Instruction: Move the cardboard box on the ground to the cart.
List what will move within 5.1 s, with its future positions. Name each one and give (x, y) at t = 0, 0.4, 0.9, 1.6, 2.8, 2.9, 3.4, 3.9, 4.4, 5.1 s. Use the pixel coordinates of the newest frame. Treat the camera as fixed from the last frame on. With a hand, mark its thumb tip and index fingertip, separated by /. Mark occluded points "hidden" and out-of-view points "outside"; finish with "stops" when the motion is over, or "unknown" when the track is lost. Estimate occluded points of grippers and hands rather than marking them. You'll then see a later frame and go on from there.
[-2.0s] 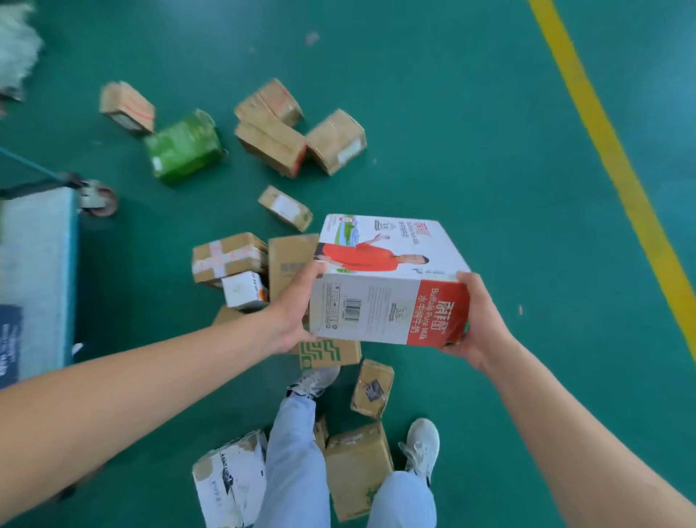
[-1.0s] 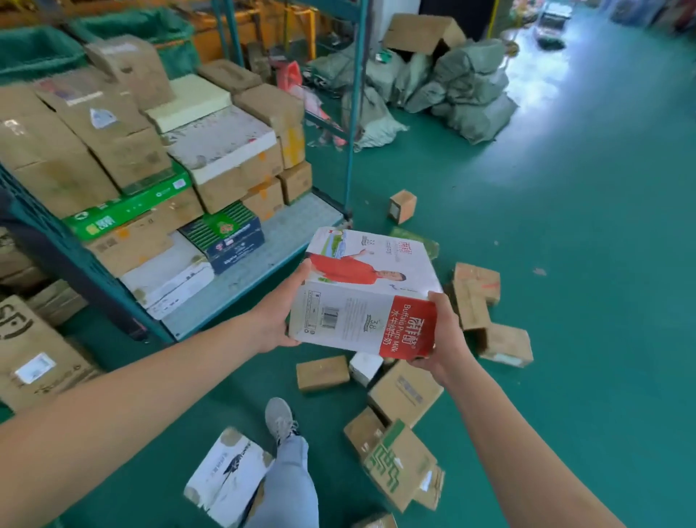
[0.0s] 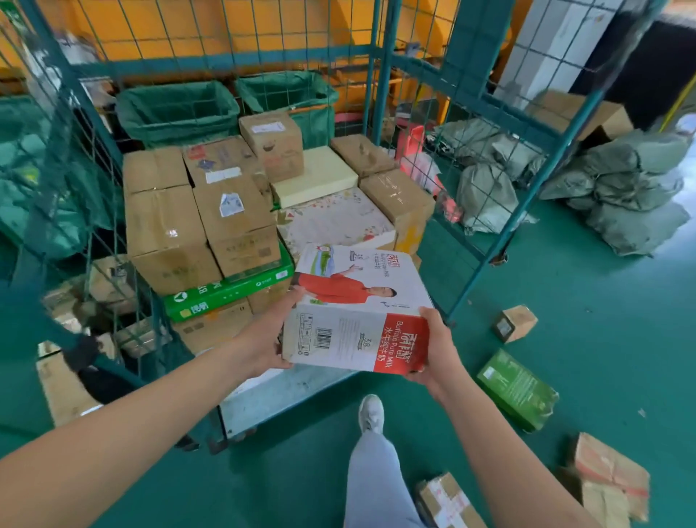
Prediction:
white and red milk carton box: (357, 309) (364, 233) (366, 200) (358, 169) (327, 144) (326, 142) (324, 142) (324, 142) (324, 142) hidden
left hand: (305, 289)/(313, 313) (329, 204)/(337, 225) (343, 174)/(350, 189) (328, 147)/(328, 159) (325, 144)/(314, 145) (326, 141)/(313, 144) (331, 140)/(321, 144) (367, 125)/(364, 124) (448, 142)/(447, 142) (638, 269)/(639, 271)
right hand: (418, 311)/(412, 323) (417, 220)/(411, 231) (411, 179)/(404, 197) (390, 140)/(387, 160) (348, 138)/(353, 145) (350, 139)/(354, 140) (355, 145)/(357, 138) (393, 120)/(392, 126) (484, 155)/(477, 167) outside/(680, 349)

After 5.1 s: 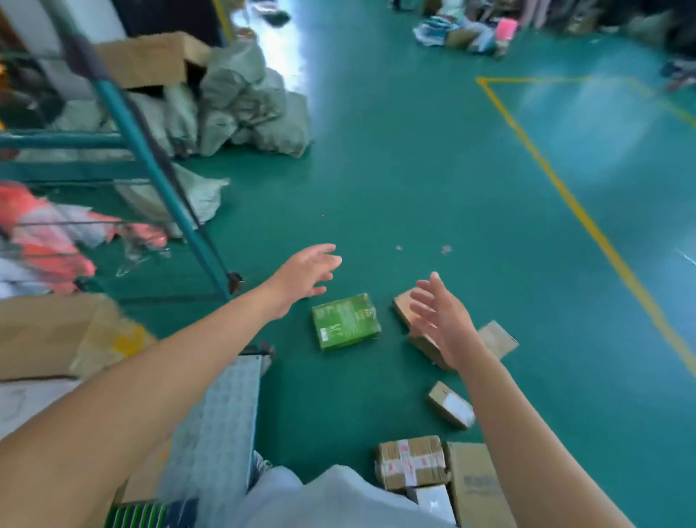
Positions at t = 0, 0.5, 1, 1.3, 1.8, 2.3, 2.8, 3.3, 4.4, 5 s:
brown box with green print and green stripe: hidden hidden outside outside outside outside outside outside (600, 410) (402, 353)
left hand: (338, 258)/(337, 250) (487, 275)/(482, 268) (555, 276)/(553, 277) (600, 334)/(598, 337) (639, 483)/(632, 478) outside outside outside (585, 388)/(567, 390) (377, 324)/(369, 337)
right hand: (431, 277)/(414, 287) (583, 348)/(555, 350) (624, 393)/(598, 396) (635, 464)/(607, 465) outside outside outside outside (651, 423)/(653, 443) (432, 320)/(450, 330)

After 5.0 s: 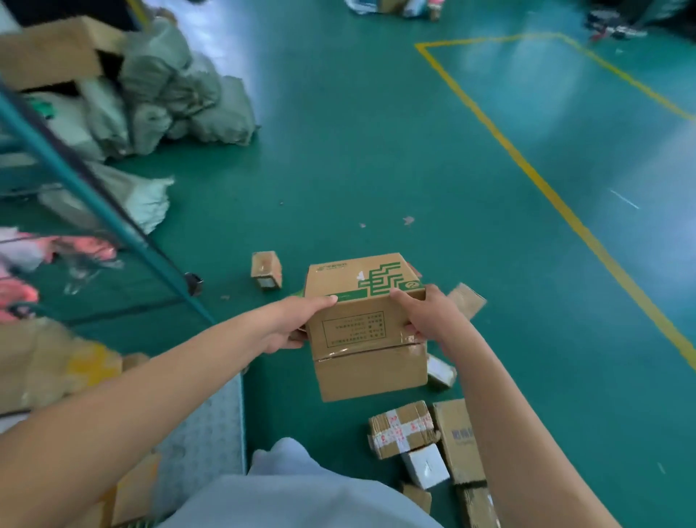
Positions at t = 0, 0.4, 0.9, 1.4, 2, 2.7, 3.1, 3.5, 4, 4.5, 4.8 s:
brown box with green print and green stripe: (367, 324) (171, 355) outside outside outside outside outside outside outside outside outside
left hand: (338, 301)/(332, 315) (115, 349)/(123, 366) outside outside outside outside outside outside outside outside outside
right hand: (391, 287)/(411, 295) (173, 306)/(208, 306) outside outside outside outside outside outside outside outside outside

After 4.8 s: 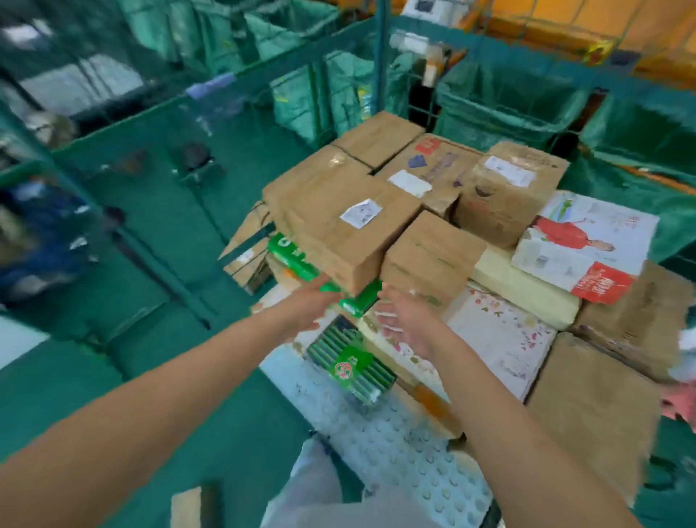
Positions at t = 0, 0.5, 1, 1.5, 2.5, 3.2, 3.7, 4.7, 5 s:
left hand: (340, 298)/(330, 280) (157, 388)/(151, 379) outside outside outside outside outside outside outside
right hand: (382, 285)/(375, 297) (216, 364)/(222, 378) (4, 461)/(20, 470) outside outside outside outside outside outside

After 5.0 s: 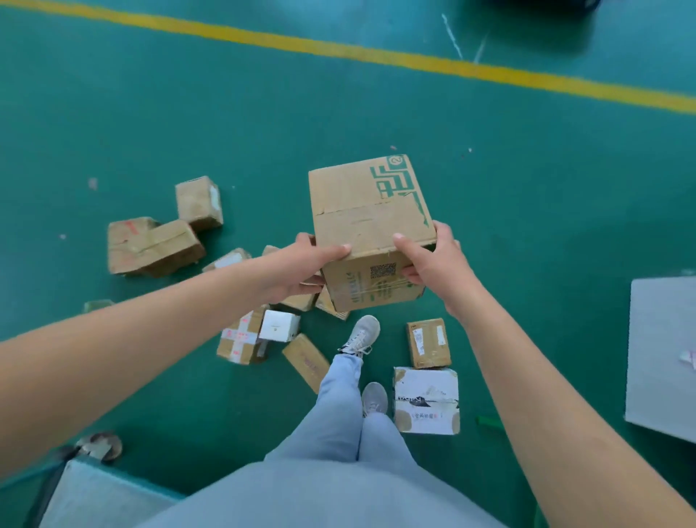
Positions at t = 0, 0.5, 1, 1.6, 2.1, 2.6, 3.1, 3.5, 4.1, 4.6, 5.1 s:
brown box with green print and torn label: (371, 231) (145, 333) outside outside outside outside outside outside outside outside outside
left hand: (351, 248)/(327, 250) (95, 393)/(92, 388) outside outside outside outside outside outside outside outside outside
right hand: (394, 236)/(418, 225) (128, 343)/(191, 283) outside outside outside outside outside outside outside outside outside

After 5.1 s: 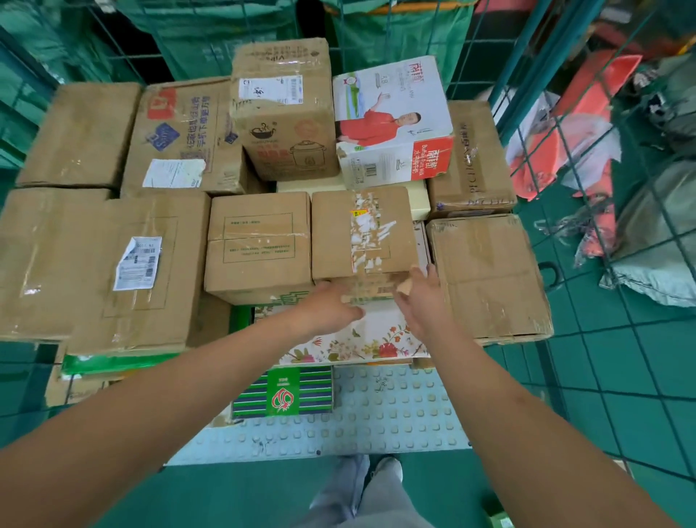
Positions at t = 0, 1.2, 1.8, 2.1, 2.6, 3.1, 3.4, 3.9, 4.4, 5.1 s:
brown box with green print and torn label: (363, 242) outside hidden hidden hidden hidden hidden hidden hidden hidden
left hand: (364, 309)/(356, 282) outside outside outside outside outside outside outside outside outside
right hand: (407, 276)/(423, 268) outside outside outside outside outside outside outside outside unknown

